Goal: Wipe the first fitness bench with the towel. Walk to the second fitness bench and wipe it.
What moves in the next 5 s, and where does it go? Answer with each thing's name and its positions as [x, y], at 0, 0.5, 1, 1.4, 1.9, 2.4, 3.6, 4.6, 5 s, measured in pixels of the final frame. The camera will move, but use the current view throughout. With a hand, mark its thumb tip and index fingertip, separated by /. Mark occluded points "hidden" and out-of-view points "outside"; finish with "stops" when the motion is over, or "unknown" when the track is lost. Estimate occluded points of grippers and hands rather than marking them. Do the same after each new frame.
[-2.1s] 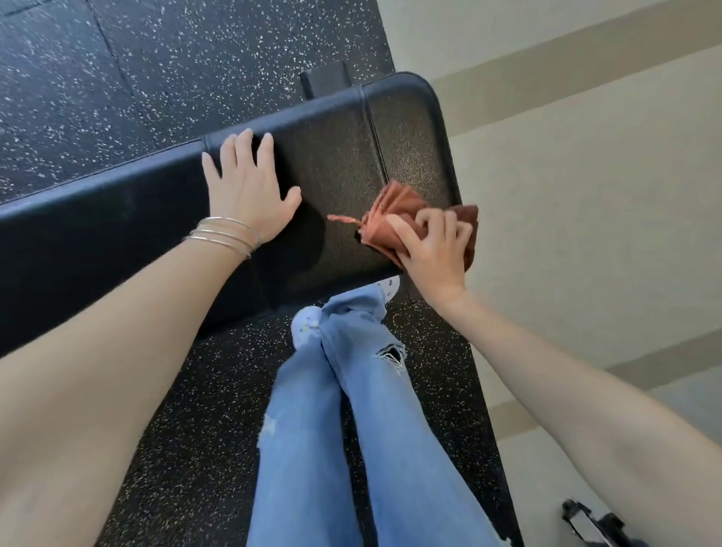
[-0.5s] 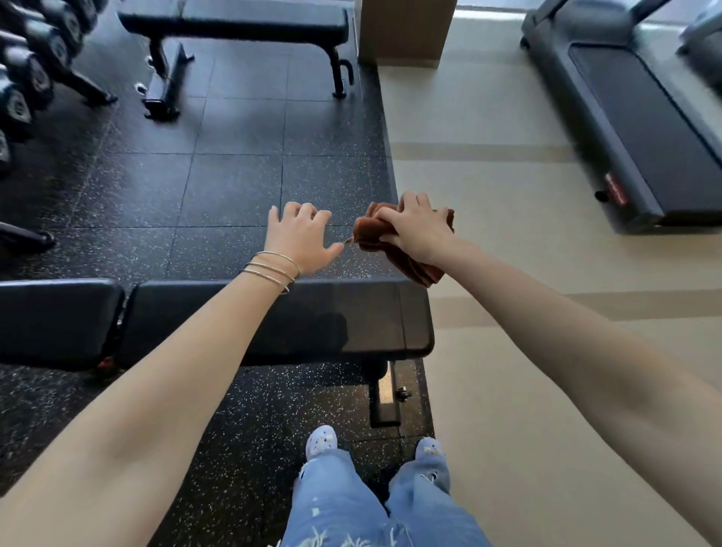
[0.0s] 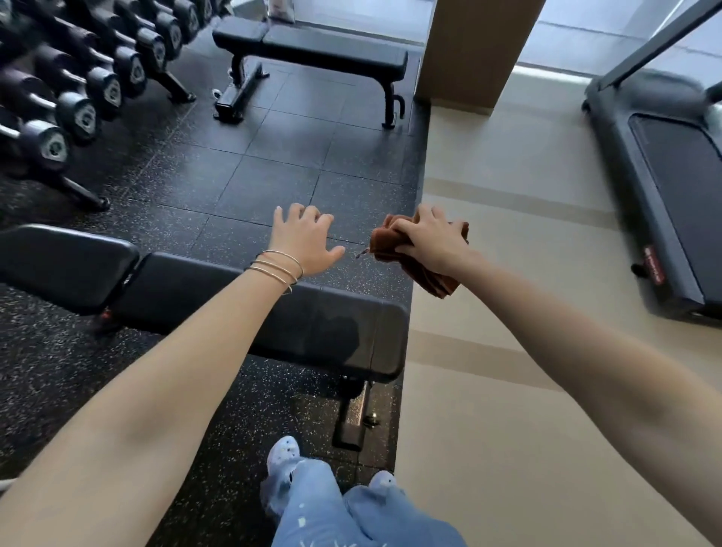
rust-orange towel: [416, 250] [432, 209] [457, 188] [540, 158] [564, 137] [534, 58] [467, 2] outside outside
left hand: [344, 244]/[331, 214] [353, 212]/[340, 180] [380, 189]/[366, 158] [467, 162]/[447, 135] [515, 130]/[496, 110] [491, 46]/[475, 32] outside outside outside
right hand: [395, 241]/[395, 228] [410, 200]/[411, 189] [437, 180]/[436, 168] [521, 150]/[516, 141] [550, 128]/[543, 122] [522, 49]/[518, 45] outside outside outside

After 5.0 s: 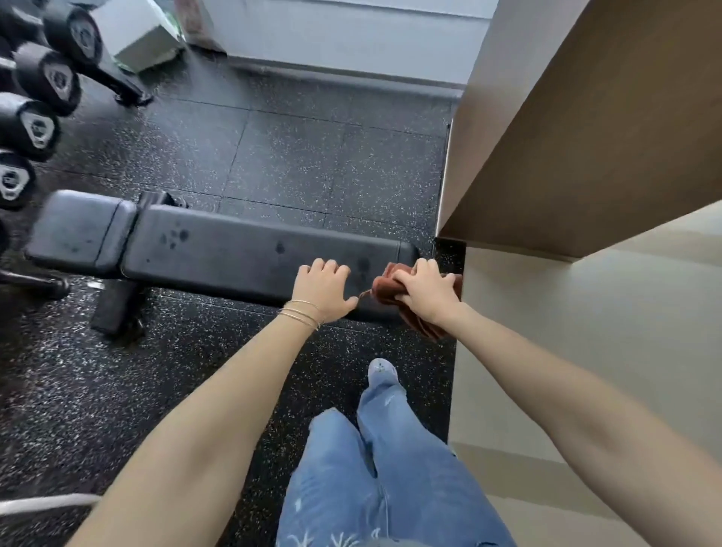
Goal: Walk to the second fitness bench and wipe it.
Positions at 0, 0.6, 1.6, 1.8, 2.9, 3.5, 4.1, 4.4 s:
rust-orange towel: [413, 295] [389, 256] [394, 292] [397, 278] [370, 295] [361, 289] [392, 249] [344, 243]
left hand: [357, 293]/[346, 267] [348, 258]/[346, 235] [348, 248]/[348, 230] [348, 247]/[348, 230] [327, 251]/[323, 227] [323, 247]/[324, 225] [317, 245]/[322, 224] [309, 244]/[314, 223]
right hand: [397, 292]/[396, 275] [381, 253]/[388, 248] [387, 297]/[394, 287] [391, 277]/[399, 268] [359, 297]/[368, 287] [351, 288]/[362, 282] [385, 238]/[394, 238] [334, 239]/[342, 236]

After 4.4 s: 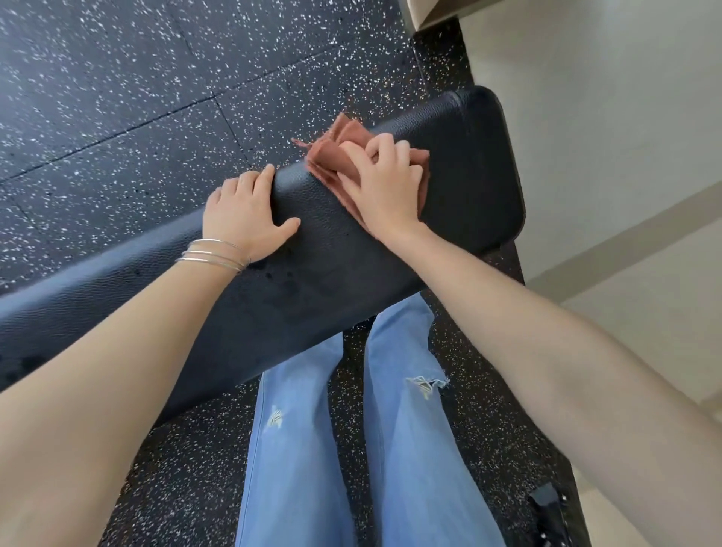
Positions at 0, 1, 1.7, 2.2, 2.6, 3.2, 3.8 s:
rust-orange towel: [363, 169] [419, 261] [368, 254] [389, 208] [277, 232] [231, 225] [230, 314]
left hand: [297, 216]/[267, 161] [281, 296]/[235, 253] [231, 316]/[183, 262] [204, 294]/[163, 225] [190, 287]/[150, 223] [149, 297]/[95, 242] [150, 339]/[104, 287]
right hand: [340, 175]/[347, 155] [408, 260]/[422, 241] [345, 254]/[361, 232] [382, 189]/[400, 177] [257, 229]/[260, 203] [193, 203]/[216, 189] [220, 343]/[213, 317]

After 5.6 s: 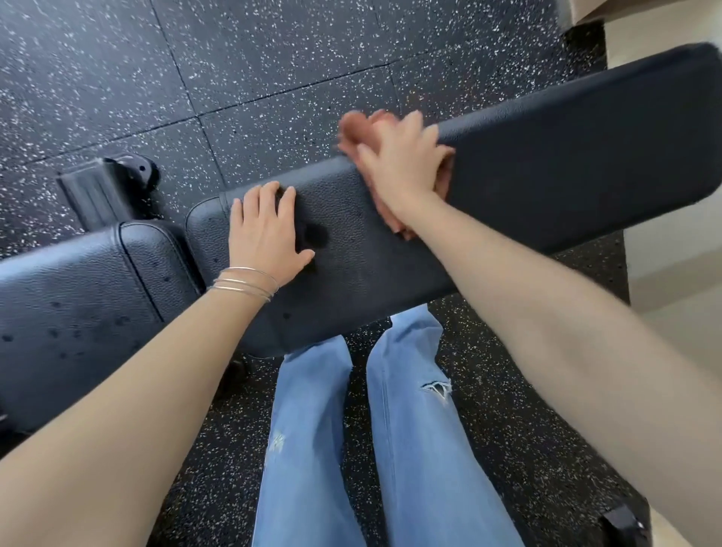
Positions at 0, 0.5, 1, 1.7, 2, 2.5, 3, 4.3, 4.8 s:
rust-orange towel: [391, 165] [425, 162] [377, 235] [445, 248] [411, 278] [392, 272] [253, 218] [267, 334] [300, 326]
left hand: [307, 254]/[285, 189] [246, 271]/[227, 208] [241, 298]/[212, 240] [280, 343]/[247, 289] [285, 351]/[258, 298] [236, 347]/[204, 295] [181, 341]/[144, 282] [185, 365]/[162, 310] [213, 382]/[184, 333]
right hand: [365, 144]/[386, 129] [410, 133]/[435, 134] [365, 245]/[368, 221] [434, 255]/[448, 241] [394, 283]/[408, 264] [375, 277]/[382, 257] [227, 214]/[229, 190] [267, 345]/[241, 335] [316, 343]/[275, 338]

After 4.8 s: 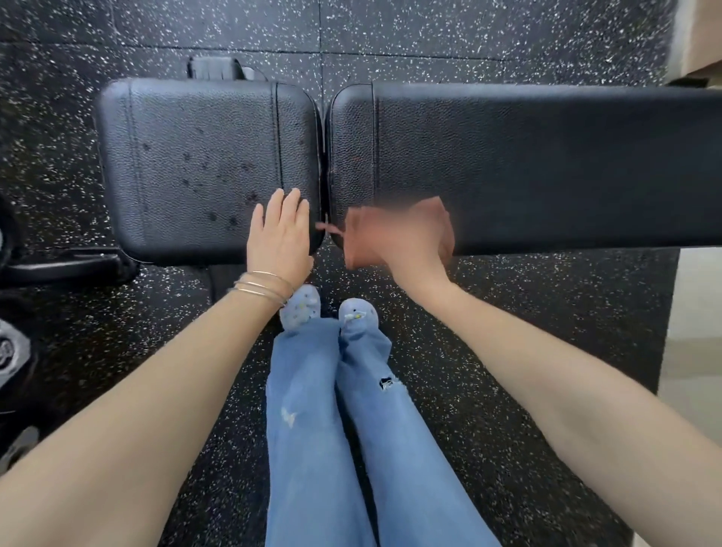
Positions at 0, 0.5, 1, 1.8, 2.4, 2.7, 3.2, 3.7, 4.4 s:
rust-orange towel: [397, 233] [379, 125] [320, 221] [249, 210] [231, 146] [151, 100] [160, 103] [150, 163] [284, 215]
left hand: [307, 255]/[300, 198] [293, 251]/[281, 190] [193, 238]/[155, 173] [155, 246]/[144, 179] [132, 242]/[125, 186] [138, 231]/[83, 172] [111, 244]/[73, 191] [74, 236]/[58, 181] [117, 223]/[101, 174]
right hand: [405, 257]/[372, 237] [381, 109]/[362, 81] [322, 239]/[291, 218] [235, 238]/[233, 202] [212, 161]/[217, 131] [123, 112]/[125, 84] [118, 89]/[132, 64] [128, 180]/[124, 150] [269, 216]/[286, 199]

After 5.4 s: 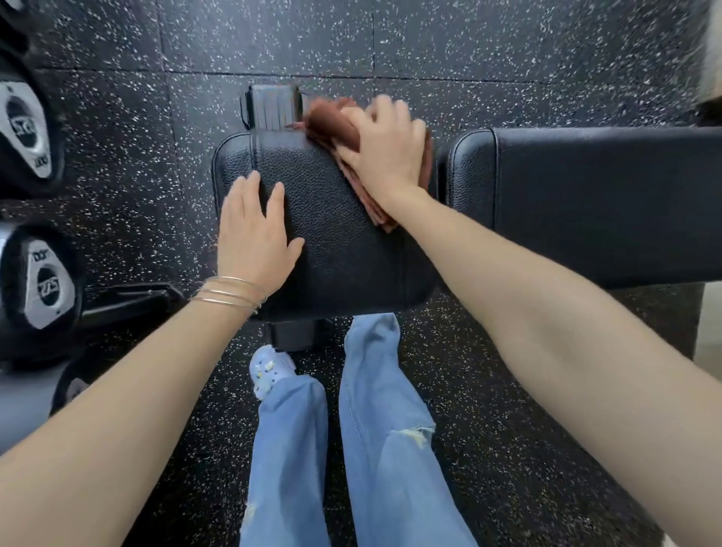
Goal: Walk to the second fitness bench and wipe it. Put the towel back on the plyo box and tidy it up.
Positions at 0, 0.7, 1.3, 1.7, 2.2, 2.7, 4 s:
rust-orange towel: [367, 156] [461, 253] [464, 262] [517, 331] hidden hidden hidden
left hand: [298, 238]/[272, 183] [375, 252]/[370, 195] [366, 277]/[362, 219] [373, 375]/[351, 291] unknown
right hand: [339, 141]/[349, 110] [450, 261]/[455, 239] [447, 275]/[458, 253] [486, 344]/[488, 295] unknown

